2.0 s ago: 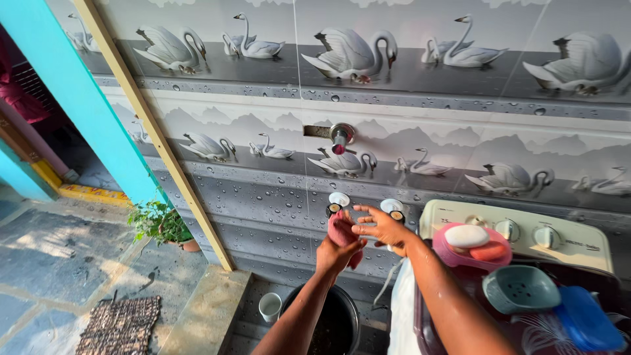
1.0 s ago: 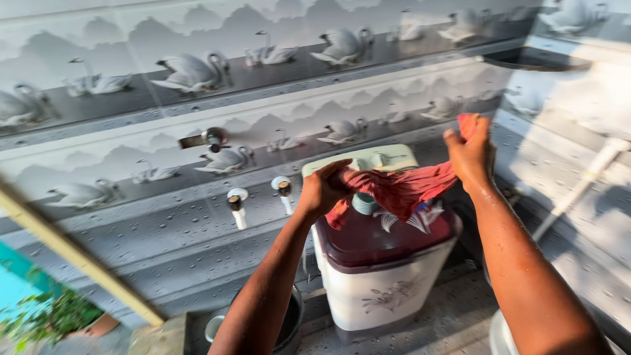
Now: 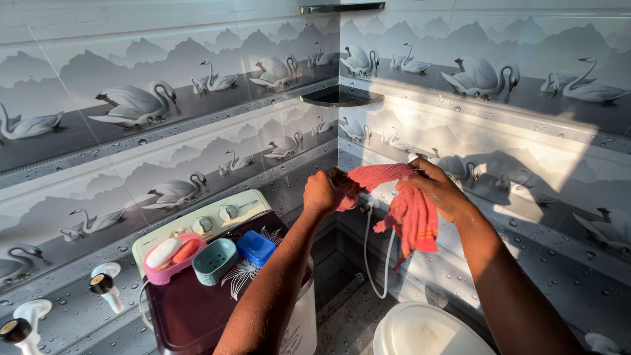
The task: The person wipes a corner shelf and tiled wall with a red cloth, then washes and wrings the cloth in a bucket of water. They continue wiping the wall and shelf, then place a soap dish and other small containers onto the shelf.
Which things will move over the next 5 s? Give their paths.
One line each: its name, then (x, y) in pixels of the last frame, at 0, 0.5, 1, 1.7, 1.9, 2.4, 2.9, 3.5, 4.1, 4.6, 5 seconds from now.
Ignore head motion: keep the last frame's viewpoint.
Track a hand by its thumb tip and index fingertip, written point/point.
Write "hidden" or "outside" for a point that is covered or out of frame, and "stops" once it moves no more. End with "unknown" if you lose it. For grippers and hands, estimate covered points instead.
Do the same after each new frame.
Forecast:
red cloth: (404, 202) (401, 189) (357, 167) (368, 123) (373, 126) (378, 113) (427, 24) outside outside outside outside
left hand: (355, 183)/(347, 176) (397, 162)/(391, 171) (366, 124)/(369, 134) (347, 100)/(341, 98) (356, 110)/(350, 106) (358, 67)/(356, 70) (406, 23)/(406, 26) outside outside outside outside
right hand: (406, 178)/(401, 170) (396, 155)/(394, 147) (374, 123)/(369, 125) (400, 96)/(403, 93) (393, 104)/(393, 106) (404, 77)/(402, 75) (405, 35)/(410, 4) outside outside outside outside

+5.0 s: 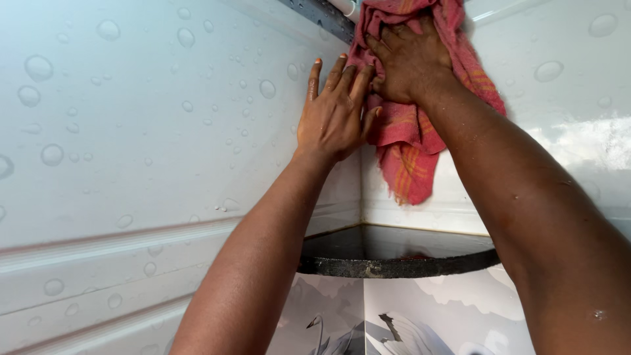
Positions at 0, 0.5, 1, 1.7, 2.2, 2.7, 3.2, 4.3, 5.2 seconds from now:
red cloth: (414, 113) (418, 178) (428, 124) (437, 184) (549, 200) (436, 191) (559, 91) outside (494, 234)
left hand: (376, 107)/(365, 64) (380, 112)/(364, 72) (388, 111)/(373, 61) (394, 101)/(372, 54) (410, 118)/(386, 84) (454, 106)/(428, 68) (535, 110)/(506, 44) (502, 185)/(469, 172) (389, 237)/(370, 183)
right hand: (375, 82)/(370, 33) (386, 200)/(388, 171) (382, 97)/(379, 66) (421, 198)/(402, 196) (507, 193)/(482, 172) (394, 164)/(376, 136) (502, 58)/(509, 7) (604, 206)/(580, 170) (428, 234)/(402, 205)

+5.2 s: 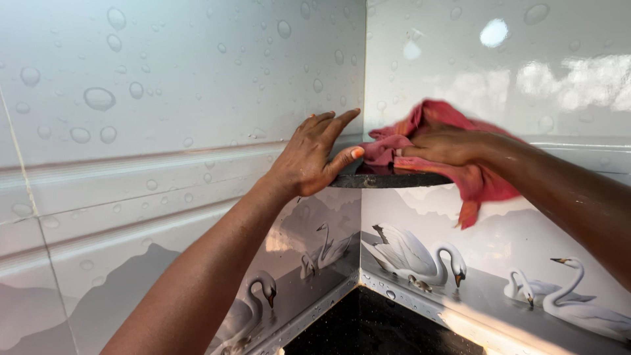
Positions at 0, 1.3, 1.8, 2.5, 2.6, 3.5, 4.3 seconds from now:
red cloth: (449, 158) (392, 194) (400, 192) (482, 205) (487, 208) (434, 24) outside
left hand: (361, 152)/(353, 111) (301, 92)/(339, 93) (387, 92)/(364, 113) (423, 119)/(387, 132) (437, 131)/(399, 137) (342, 67)/(324, 46) (142, 18)/outside
right hand: (396, 157)/(380, 133) (353, 200)/(315, 159) (330, 197)/(316, 182) (467, 190)/(459, 167) (471, 195)/(465, 167) outside outside

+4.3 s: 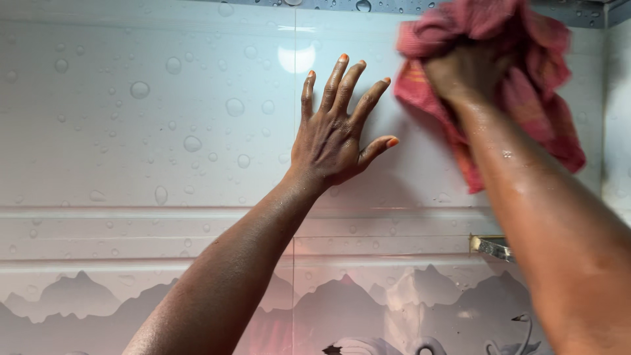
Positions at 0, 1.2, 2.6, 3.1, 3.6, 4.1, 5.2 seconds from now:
red cloth: (498, 79) (505, 147) outside outside outside outside outside
left hand: (397, 141)/(383, 81) (455, 182)/(455, 174) outside outside outside/(610, 190) outside/(603, 157) (606, 200)/(604, 155)
right hand: (424, 46)/(448, 21) (463, 202)/(438, 147) outside outside outside outside (591, 225)/(587, 203)

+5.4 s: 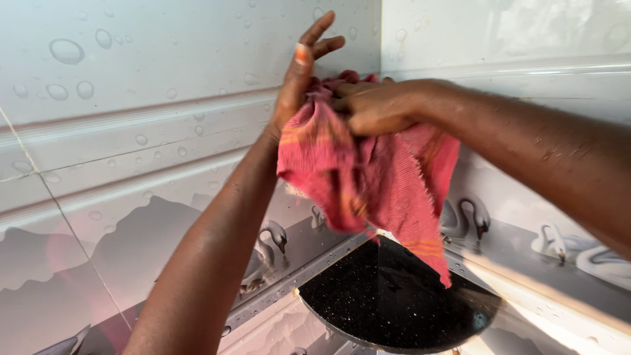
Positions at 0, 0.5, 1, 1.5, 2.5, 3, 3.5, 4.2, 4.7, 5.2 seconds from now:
red cloth: (370, 168) (355, 166) (442, 179) (465, 180) (302, 102) (170, 106) (74, 247) (287, 205) (350, 196) (356, 195)
left hand: (294, 49)/(330, 14) (323, 155)/(308, 107) (433, 182)/(422, 117) (476, 240)/(491, 183) (75, 166)/(30, 106) outside (36, 306)/outside (258, 297)/(243, 261) (341, 327)/(321, 274) (336, 312)/(316, 267)
right hand: (325, 135)/(317, 104) (310, 157)/(314, 134) (387, 150)/(389, 111) (424, 184)/(448, 153) (268, 31)/(304, 46) outside/(56, 73) outside (226, 240)/(228, 201) (312, 207)/(323, 179) (319, 200)/(339, 175)

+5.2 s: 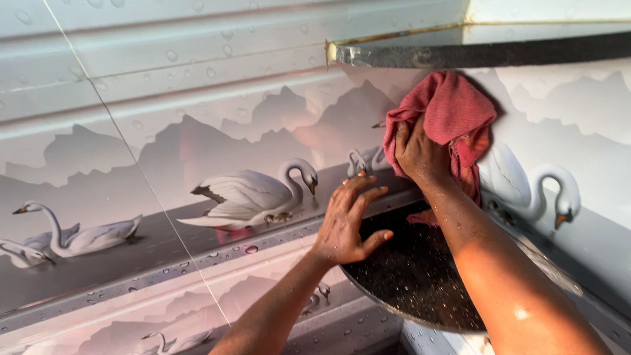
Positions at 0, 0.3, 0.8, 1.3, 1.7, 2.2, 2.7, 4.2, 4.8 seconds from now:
red cloth: (446, 123) (443, 163) (467, 205) outside outside outside outside (512, 227) (485, 325)
left hand: (393, 234)/(382, 187) (387, 232)/(386, 190) (388, 231)/(393, 194) (410, 221)/(415, 185) (589, 243)/(597, 181) outside (598, 318)/(608, 256) (443, 245)/(429, 188) (460, 247)/(445, 209)
right hand: (400, 122)/(430, 97) (398, 165)/(428, 138) (430, 220)/(430, 215) outside outside unknown

